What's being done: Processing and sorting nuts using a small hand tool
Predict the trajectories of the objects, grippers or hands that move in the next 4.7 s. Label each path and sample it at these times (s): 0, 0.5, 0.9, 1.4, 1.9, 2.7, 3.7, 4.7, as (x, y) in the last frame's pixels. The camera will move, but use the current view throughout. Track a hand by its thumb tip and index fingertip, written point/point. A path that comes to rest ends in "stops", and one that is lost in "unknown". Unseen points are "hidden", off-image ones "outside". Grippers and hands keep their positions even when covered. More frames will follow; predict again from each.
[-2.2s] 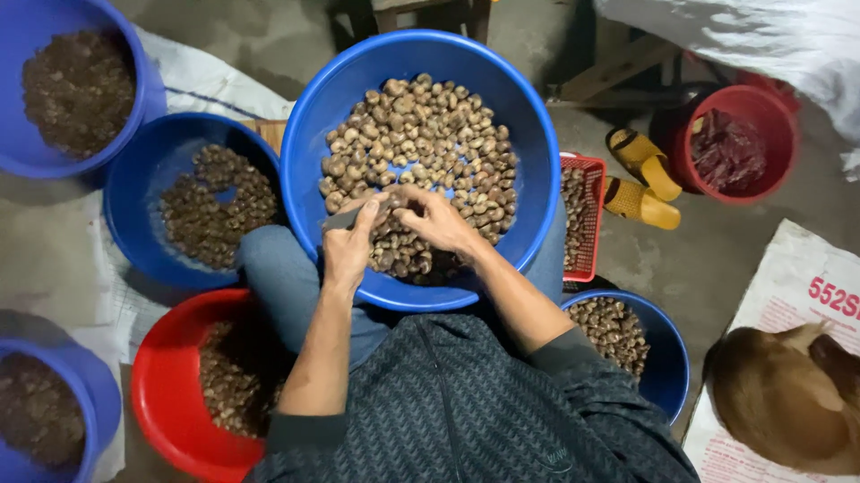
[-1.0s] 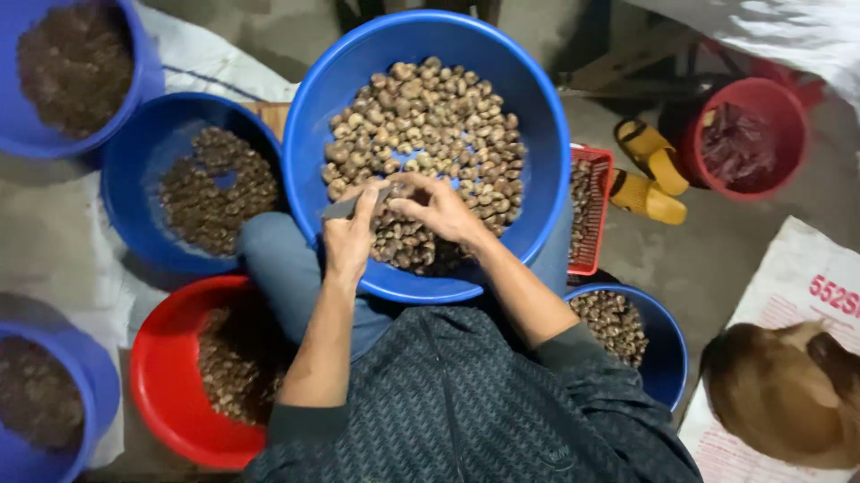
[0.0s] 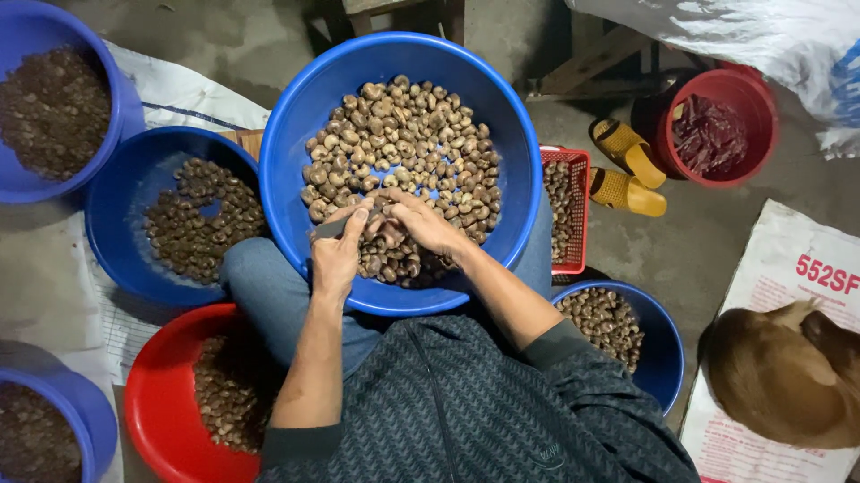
left hand: (365, 212)/(370, 206) (347, 209)/(357, 203) (354, 210)/(364, 203) (348, 209)/(357, 202) (350, 211)/(360, 206) (347, 208)/(358, 203) (353, 210)/(356, 200) (344, 207)/(353, 196)
right hand: (388, 209)/(367, 199) (389, 205)/(364, 196) (395, 198)/(371, 193) (388, 203)/(368, 196) (387, 207)/(373, 197) (387, 209)/(372, 197) (591, 270)/(592, 272) (409, 225)/(399, 212)

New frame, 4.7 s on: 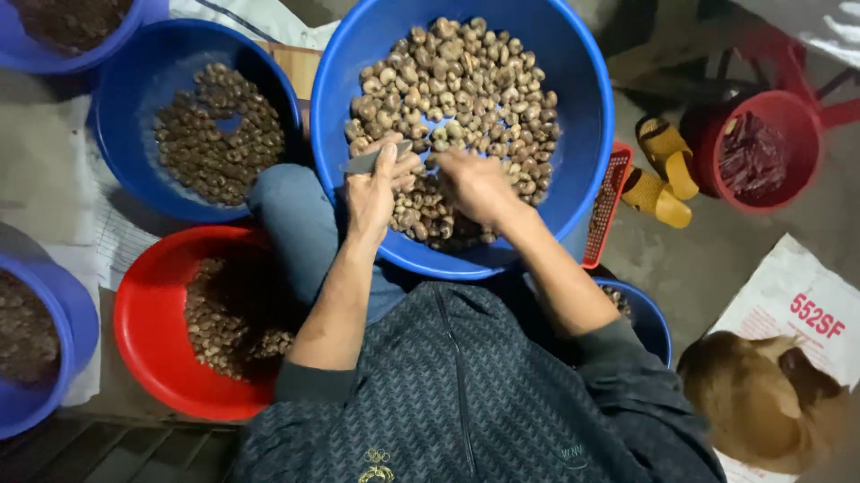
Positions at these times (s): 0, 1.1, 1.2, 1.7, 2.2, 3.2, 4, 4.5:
left hand: (389, 149)/(397, 139) (400, 155)/(407, 145) (403, 154)/(411, 145) (398, 153)/(410, 142) (402, 158)/(412, 149) (402, 153)/(412, 145) (404, 152)/(412, 144) (411, 156)/(418, 151)
right hand: (447, 181)/(439, 166) (430, 156)/(427, 157) (427, 155)/(424, 157) (430, 157)/(424, 142) (428, 157)/(425, 146) (428, 161)/(425, 148) (426, 169)/(423, 151) (426, 170)/(426, 151)

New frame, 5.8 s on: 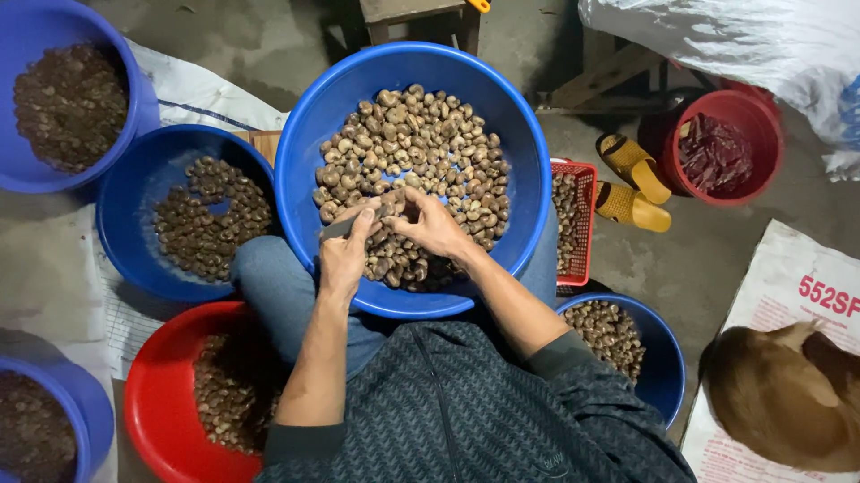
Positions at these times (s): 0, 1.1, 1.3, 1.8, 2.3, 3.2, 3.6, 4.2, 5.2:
right hand: (392, 223)/(390, 207) (390, 224)/(391, 210) (390, 227)/(391, 210) (390, 222)/(389, 209) (392, 223)/(394, 210) (390, 226)/(392, 214) (388, 223)/(387, 204) (389, 226)/(387, 210) (390, 203)/(371, 198)

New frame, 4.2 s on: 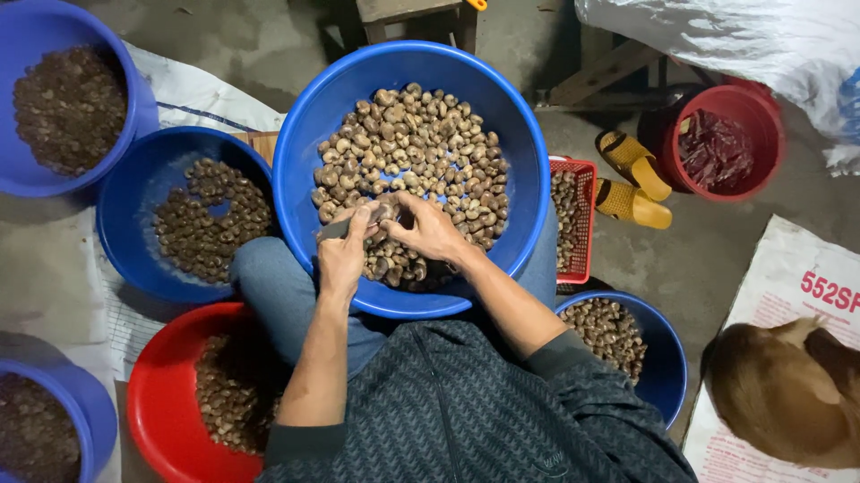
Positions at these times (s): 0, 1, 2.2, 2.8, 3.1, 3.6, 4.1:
small grey knife: (340, 228) (342, 229) (342, 221) (323, 227) (336, 209) (338, 200) (353, 206)
left hand: (364, 208)/(375, 208) (365, 209)/(376, 207) (366, 212)/(374, 203) (347, 210)/(349, 197) (363, 194)/(367, 182) (368, 192)/(369, 177) (376, 189)/(384, 181)
right hand: (387, 225)/(385, 209) (388, 203)/(369, 198) (608, 273)/(609, 275) (597, 291)/(607, 288) (623, 237)/(628, 225) (433, 213)/(431, 189) (415, 207)/(424, 200)

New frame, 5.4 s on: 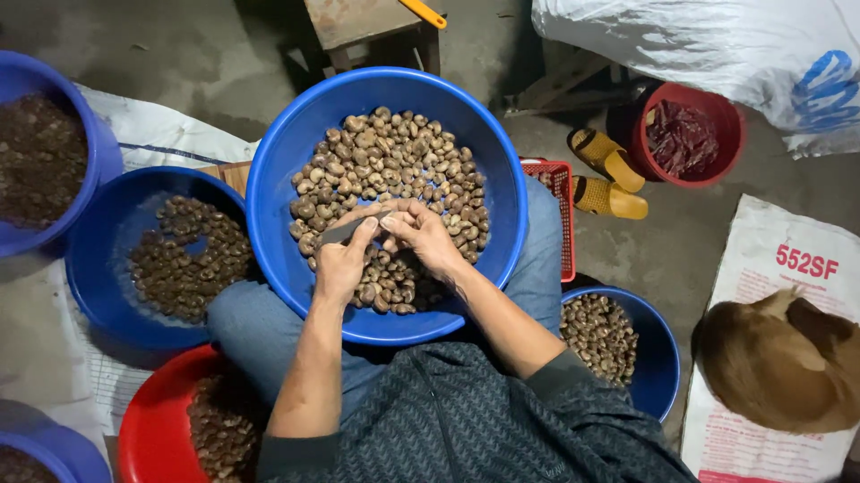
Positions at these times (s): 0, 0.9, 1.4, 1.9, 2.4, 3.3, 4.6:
left hand: (374, 221)/(378, 209) (358, 212)/(364, 206) (362, 214)/(367, 209) stops

